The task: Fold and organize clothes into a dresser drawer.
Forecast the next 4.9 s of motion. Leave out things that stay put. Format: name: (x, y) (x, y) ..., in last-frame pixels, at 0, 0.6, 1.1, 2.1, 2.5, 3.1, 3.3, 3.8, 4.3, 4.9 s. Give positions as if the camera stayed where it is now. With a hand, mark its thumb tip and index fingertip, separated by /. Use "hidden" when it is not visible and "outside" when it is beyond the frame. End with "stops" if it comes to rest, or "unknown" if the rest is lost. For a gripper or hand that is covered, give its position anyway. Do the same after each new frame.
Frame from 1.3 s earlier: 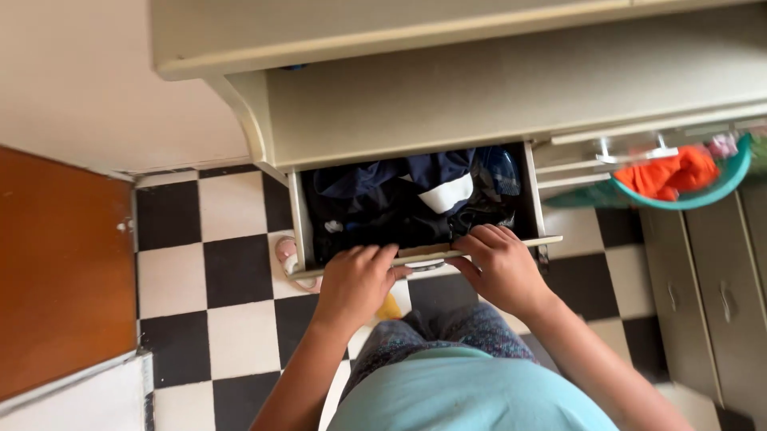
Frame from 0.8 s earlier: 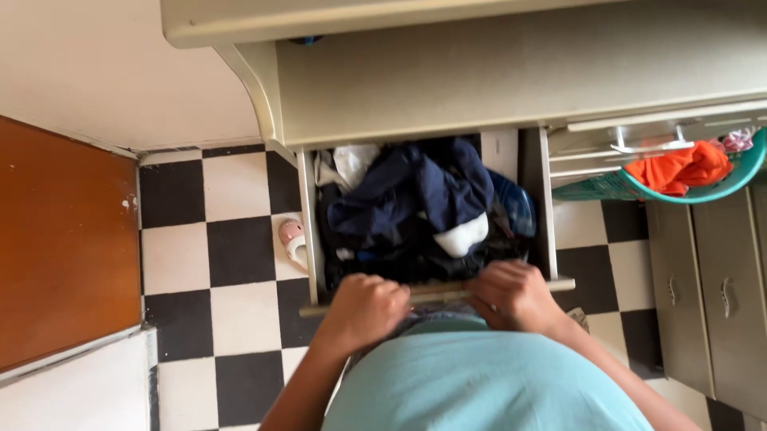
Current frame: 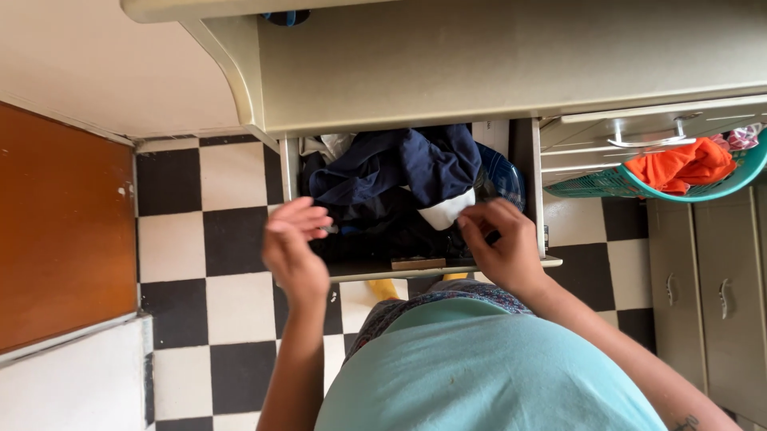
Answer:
bundle of navy and black clothes: (401, 177) (384, 171) (495, 126) (466, 159) (465, 146) (480, 185) (485, 190) (425, 184) (489, 183) (485, 179)
black garment with white logo: hidden (346, 219) (346, 219) (371, 224) (423, 204) (421, 204) (407, 193) hidden hidden hidden
white and grey cloth bunch: (326, 146) (326, 146) (326, 146) (326, 146) (326, 146) (326, 146) (326, 146) (336, 154) (444, 141) (440, 139)
left hand: (283, 222)/(317, 207) (266, 241)/(298, 235) (261, 244)/(295, 239) (362, 249)/(366, 198) (445, 210)/(446, 172) (503, 238)/(502, 207) (449, 262)/(441, 253) (367, 179)/(305, 137) (451, 159)/(435, 134) (439, 150)/(419, 137)
right hand: (462, 224)/(464, 215) (401, 209)/(389, 176) (529, 140)/(546, 124) (500, 168)/(508, 153) (496, 166)/(515, 154) (535, 246)/(516, 221) (525, 264)/(499, 235) (452, 253)/(433, 233) (477, 256)/(466, 236) (472, 253)/(466, 234)

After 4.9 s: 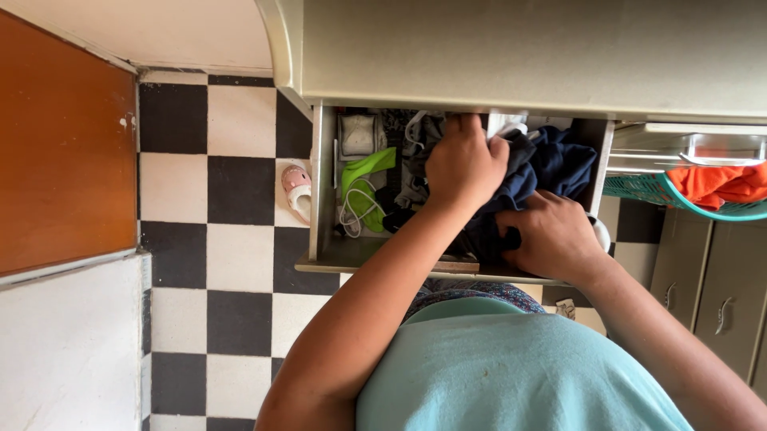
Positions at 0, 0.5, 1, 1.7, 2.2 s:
beige dresser drawer: (455, 196) (455, 196) (450, 197) (450, 227) (452, 226)
bundle of navy and black clothes: (539, 177) (521, 169) (512, 185) (510, 245) (510, 245)
white and grey cloth bunch: (503, 127) (456, 125) (446, 159) stops
left hand: (493, 137)/(472, 117) (487, 149)/(435, 113) (452, 292)/(424, 264) (426, 305)/(430, 291) (433, 326)/(432, 300)
right hand: (508, 254)/(505, 233) (505, 254)/(499, 218) (508, 268)/(508, 233) (511, 329)/(509, 319) (510, 330)/(502, 316)

